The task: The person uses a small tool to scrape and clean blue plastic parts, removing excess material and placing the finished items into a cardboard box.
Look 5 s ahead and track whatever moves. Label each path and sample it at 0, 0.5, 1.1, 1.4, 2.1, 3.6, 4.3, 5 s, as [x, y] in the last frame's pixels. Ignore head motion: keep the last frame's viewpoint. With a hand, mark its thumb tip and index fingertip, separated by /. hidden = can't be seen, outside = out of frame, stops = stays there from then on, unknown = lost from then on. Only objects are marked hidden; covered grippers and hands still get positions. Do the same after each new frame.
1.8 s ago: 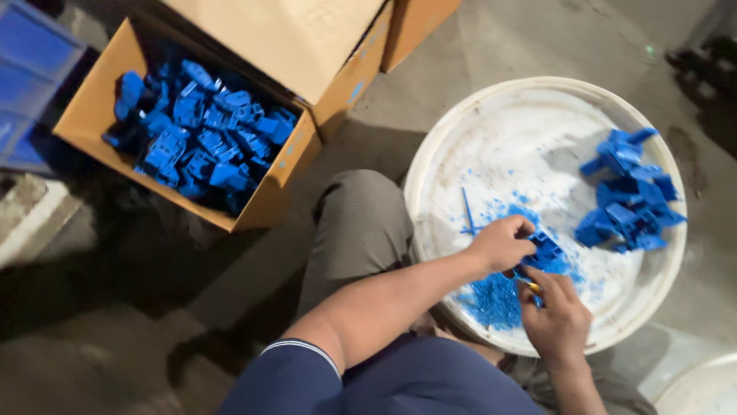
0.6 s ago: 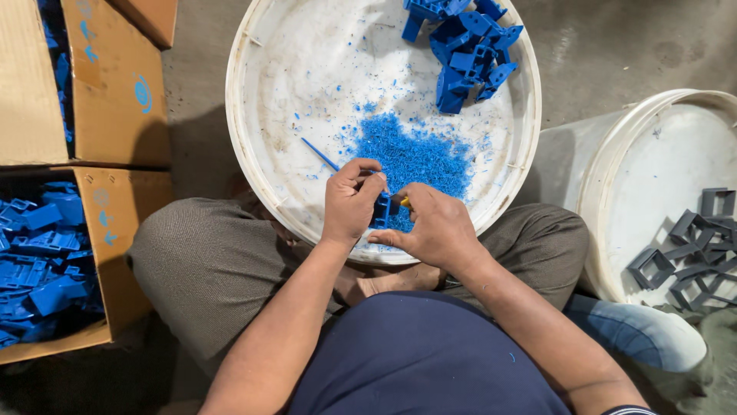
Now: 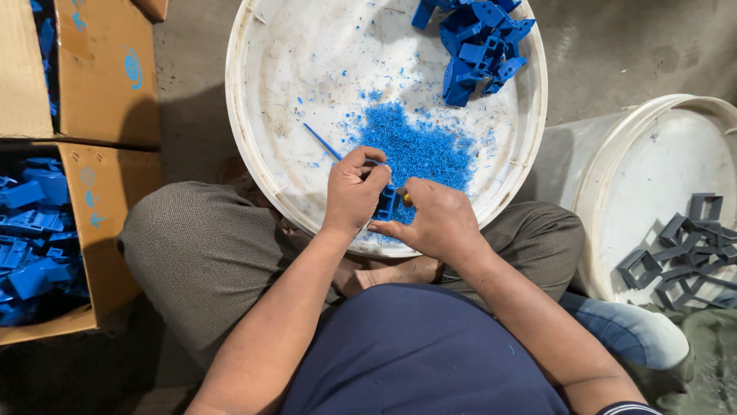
yellow-handled scraping tool: [407, 198] [405, 207] [403, 210] [405, 211] [405, 219] [408, 192] [411, 197] [419, 202]
left hand: [386, 168]/[388, 163] [387, 169]/[387, 164] [388, 169]/[388, 166] [387, 169]/[387, 166] [386, 167]/[385, 165] [370, 163]/[376, 173] [379, 170]/[384, 184] [392, 165]/[389, 186]
right hand: [373, 229]/[407, 199] [372, 230]/[407, 212] [372, 232]/[413, 219] [370, 233]/[413, 219] [373, 229]/[411, 225] [377, 215]/[408, 196] [384, 218]/[413, 205] [392, 214]/[419, 208]

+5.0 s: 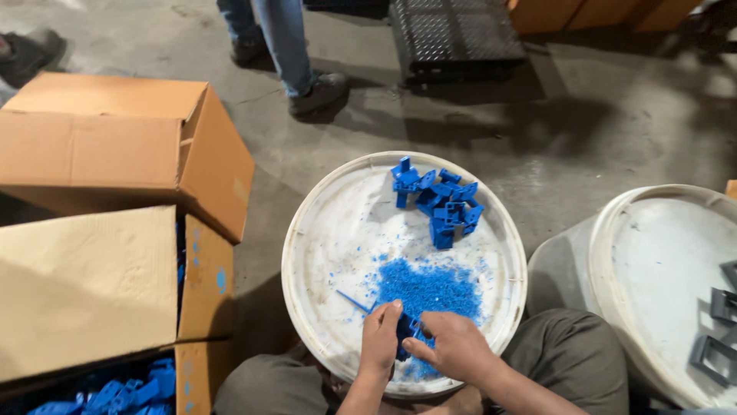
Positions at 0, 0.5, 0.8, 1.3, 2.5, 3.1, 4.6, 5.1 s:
blue plastic part: [407, 332] [395, 360] [384, 335] [386, 329] [379, 328] [384, 328] [379, 339] [380, 340]
yellow-handled scraping tool: [425, 330] [416, 327] [409, 325] [405, 322] [411, 326] [404, 328] [396, 330] [397, 330]
left hand: [397, 304]/[400, 322] [376, 323]/[389, 331] [366, 311]/[371, 331] [373, 307]/[375, 329] [377, 312]/[375, 318] [383, 323]/[375, 318] [372, 308]/[377, 324] [375, 308]/[378, 326]
right hand: [407, 346]/[428, 335] [418, 348]/[420, 345] [391, 351]/[406, 326] [388, 347]/[407, 324] [388, 346]/[406, 331] [384, 344]/[404, 333] [379, 373]/[395, 329] [379, 373]/[398, 332]

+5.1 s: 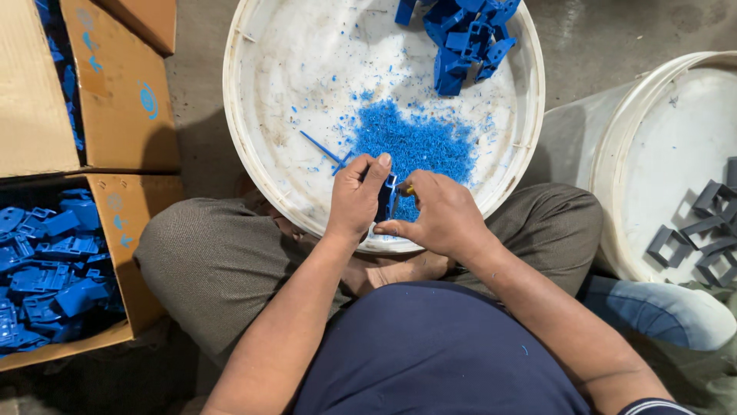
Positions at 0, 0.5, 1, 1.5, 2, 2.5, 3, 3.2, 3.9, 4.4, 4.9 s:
blue plastic part: [386, 197] [388, 197] [390, 197] [390, 196] [391, 194] [390, 191] [390, 188] [389, 188] [388, 187] [380, 180] [384, 181]
yellow-handled scraping tool: [409, 189] [406, 195] [409, 194] [409, 197] [409, 196] [408, 194] [408, 199] [406, 196] [406, 204] [410, 188] [409, 197]
left hand: [386, 158]/[385, 181] [389, 156]/[388, 180] [390, 157]/[388, 181] [391, 157]/[388, 182] [389, 155]/[387, 180] [388, 152]/[386, 178] [387, 149]/[384, 176] [386, 148]/[385, 175] [383, 146]/[382, 174] [356, 153]/[362, 152] [360, 155]/[368, 155]
right hand: [378, 234]/[409, 192] [379, 231]/[407, 196] [379, 232]/[410, 195] [380, 229]/[412, 200] [382, 226]/[411, 197] [379, 225]/[413, 197] [378, 225]/[410, 201] [376, 225]/[410, 200] [379, 223]/[416, 210] [382, 212]/[412, 203] [386, 204]/[410, 209]

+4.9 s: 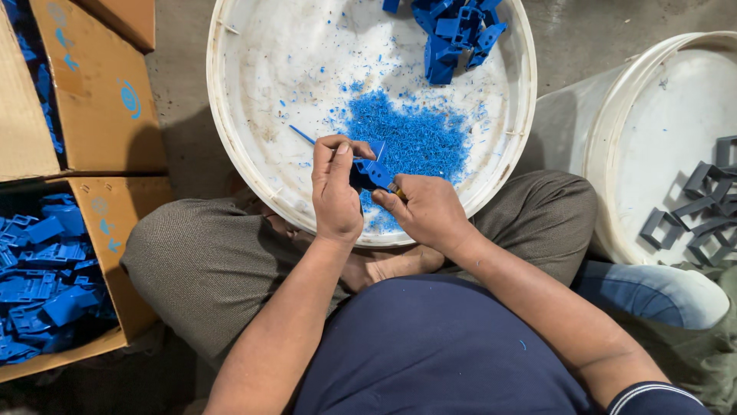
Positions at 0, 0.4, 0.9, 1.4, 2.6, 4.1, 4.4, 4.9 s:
blue plastic part: [370, 174] [368, 178] [378, 188] [373, 178] [377, 187] stops
yellow-handled scraping tool: [396, 189] [414, 183] [411, 160] [406, 202] [402, 191] stops
left hand: [344, 148]/[352, 147] [352, 144]/[361, 154] [367, 146]/[366, 169] stops
right hand: [373, 197]/[398, 201] [411, 163]/[409, 168] [387, 156]/[398, 158] [391, 211]/[401, 196] [376, 214]/[399, 193] stops

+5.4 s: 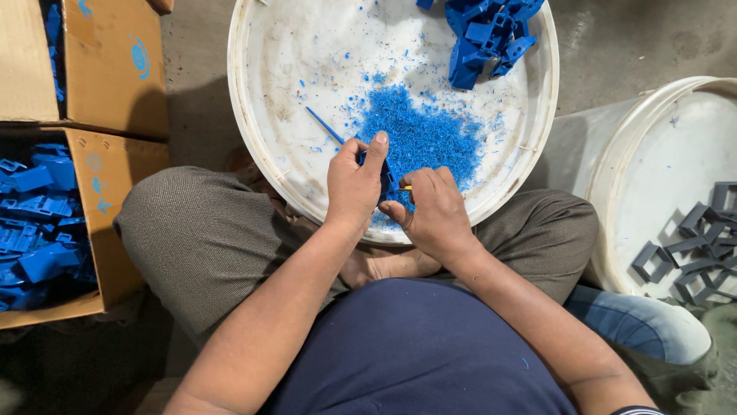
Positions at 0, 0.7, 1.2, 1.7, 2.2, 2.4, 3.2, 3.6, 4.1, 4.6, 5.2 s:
blue plastic part: [386, 180] [384, 180] [388, 191] [387, 182] [387, 183] [383, 190] stops
yellow-handled scraping tool: [408, 188] [410, 190] [415, 198] [406, 195] [424, 187] [415, 186] [405, 188] [400, 193] [407, 191] [403, 197] [401, 203]
left hand: [383, 136]/[377, 164] [384, 137]/[378, 163] [395, 146]/[384, 168] [388, 142]/[378, 166] [381, 153]/[387, 145] [379, 152]/[378, 146] [386, 159]/[381, 153] stops
right hand: [378, 210]/[403, 187] [380, 216]/[407, 190] [380, 220]/[411, 207] [375, 217]/[405, 198] [401, 190]/[405, 176] [383, 216]/[401, 179] [372, 227]/[401, 191] [371, 223]/[399, 196] [372, 220]/[401, 196] [371, 220]/[401, 203] [370, 218]/[401, 208]

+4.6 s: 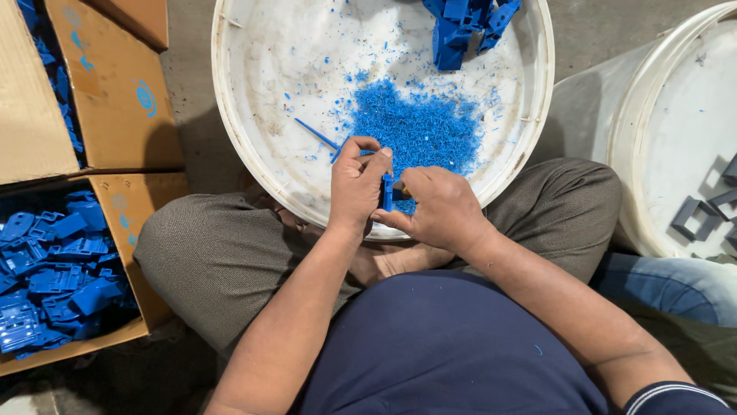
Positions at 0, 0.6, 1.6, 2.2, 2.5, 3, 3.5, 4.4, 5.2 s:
blue plastic part: [387, 190] [387, 189] [386, 182] [382, 178] [388, 178] [390, 179] [393, 180] [394, 180] [392, 161]
yellow-handled scraping tool: [404, 189] [404, 196] [415, 184] [418, 170] [416, 169] [416, 172] [411, 181] [410, 185] [417, 177]
left hand: [389, 152]/[381, 149] [387, 149]/[380, 148] [373, 144]/[375, 144] [372, 146]/[371, 172] [378, 145]/[378, 168] [381, 145]/[381, 170] [386, 144]/[384, 171] [390, 146]/[388, 172] [385, 166]/[384, 166]
right hand: [375, 218]/[404, 195] [374, 216]/[405, 201] [388, 197]/[409, 191] [387, 202]/[409, 172] [383, 207]/[415, 175] [383, 212]/[416, 175] [380, 212]/[415, 183] [382, 213]/[417, 193] [388, 192]/[415, 185]

